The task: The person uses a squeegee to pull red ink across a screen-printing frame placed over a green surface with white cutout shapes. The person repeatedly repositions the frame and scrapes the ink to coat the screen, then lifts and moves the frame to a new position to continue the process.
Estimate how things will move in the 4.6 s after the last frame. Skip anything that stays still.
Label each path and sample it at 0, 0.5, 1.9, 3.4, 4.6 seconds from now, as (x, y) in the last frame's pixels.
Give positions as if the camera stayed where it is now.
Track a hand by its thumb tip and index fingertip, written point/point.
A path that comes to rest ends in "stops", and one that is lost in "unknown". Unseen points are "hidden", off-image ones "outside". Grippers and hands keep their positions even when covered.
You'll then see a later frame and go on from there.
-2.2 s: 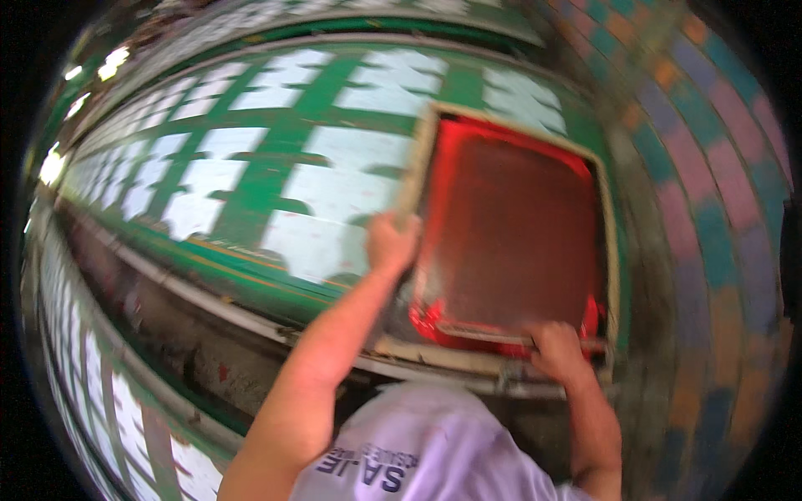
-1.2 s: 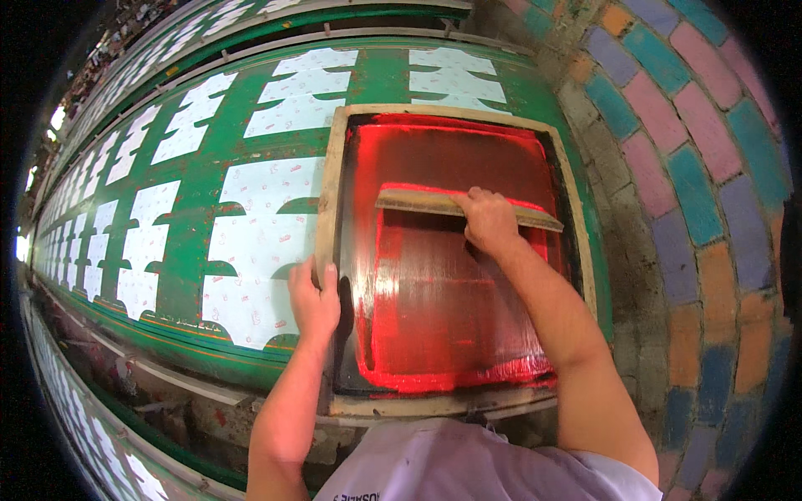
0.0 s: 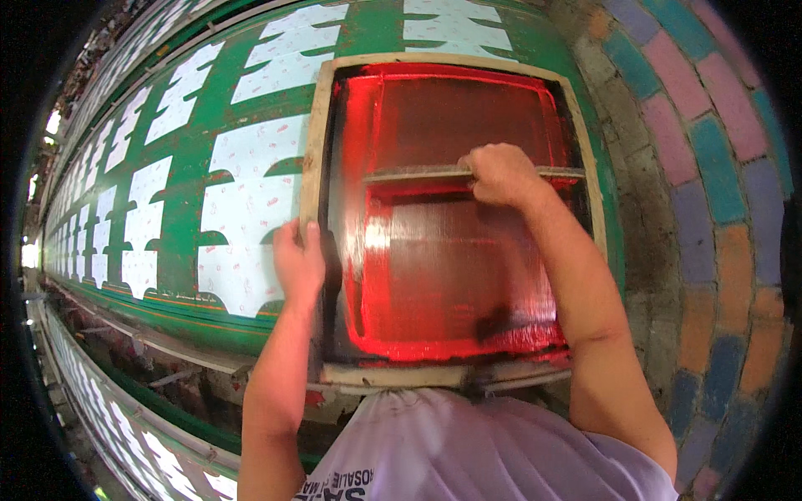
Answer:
wooden screen-printing frame: (451, 213) (461, 222) (466, 205) (600, 437) outside
wooden squeegee: (474, 174) (476, 337) (453, 348) (642, 401) (633, 496)
left hand: (311, 225)/(300, 222) (326, 220)/(304, 216) (323, 224)/(297, 234) outside outside
right hand: (483, 182)/(472, 175) (472, 351)/(466, 333) (616, 257)/(611, 234) (674, 270)/(636, 251) outside

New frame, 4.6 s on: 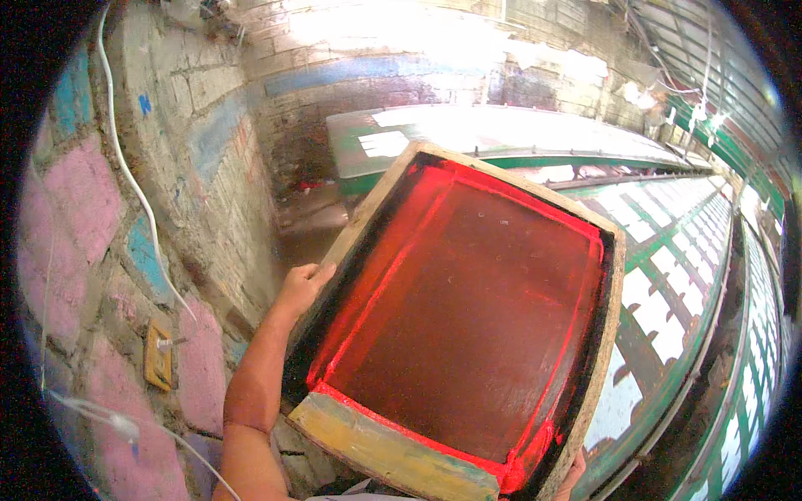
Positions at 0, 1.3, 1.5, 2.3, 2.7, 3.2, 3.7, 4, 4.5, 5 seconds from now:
wooden screen-printing frame: (461, 313) (332, 151) (331, 146) (371, 141) (379, 143) (385, 142) (384, 155) stops
wooden squeegee: (391, 452) (314, 201) (316, 189) (382, 165) (392, 166) (397, 163) (395, 155) (398, 156) (397, 159) (384, 142)
left hand: (332, 267)/(330, 279) (262, 172)/(256, 169) (260, 167)/(249, 167) (322, 159)/(317, 159) (334, 158)/(328, 158) (339, 161)/(333, 162) stops
right hand: (583, 447)/(575, 430) (392, 164)/(394, 165) (385, 150)/(387, 150) (423, 137)/(424, 141) (435, 142)/(433, 144) (431, 144)/(431, 137) (401, 155)/(394, 152) (403, 153)/(395, 155) (402, 159)/(392, 155) (388, 142)/(381, 140)

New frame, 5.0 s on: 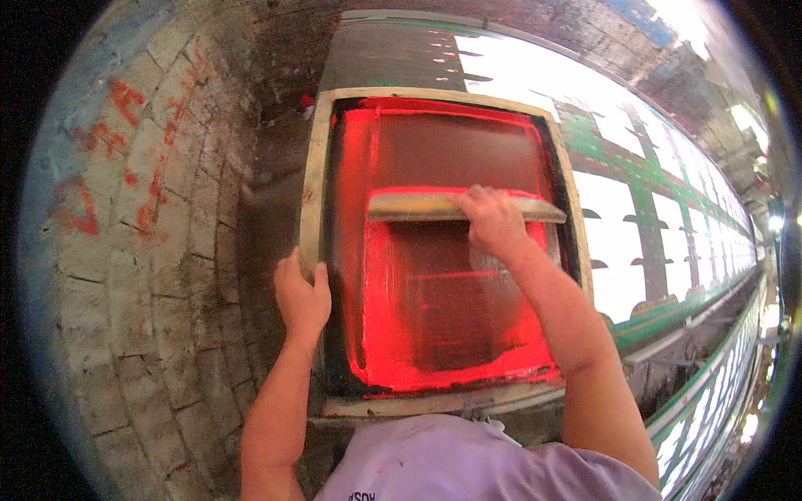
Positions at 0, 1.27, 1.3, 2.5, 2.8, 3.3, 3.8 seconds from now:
wooden screen-printing frame: (445, 244) (447, 257) (447, 260) (473, 247) (463, 240) (484, 234) (572, 231)
wooden squeegee: (466, 208) (470, 230) (470, 244) (473, 377) (466, 378) (480, 381) (580, 353)
left hand: (319, 266)/(296, 249) (316, 263)/(293, 248) (318, 261)/(294, 247) (309, 252)/(280, 258) (306, 261)/(275, 254) (303, 262)/(285, 258) (426, 245)/(399, 239)
right hand: (475, 216)/(458, 198) (480, 229)/(470, 222) (482, 247)/(470, 239) (565, 328)/(578, 305) (564, 304)/(583, 275) (589, 297)/(601, 267) (637, 283)/(646, 261)

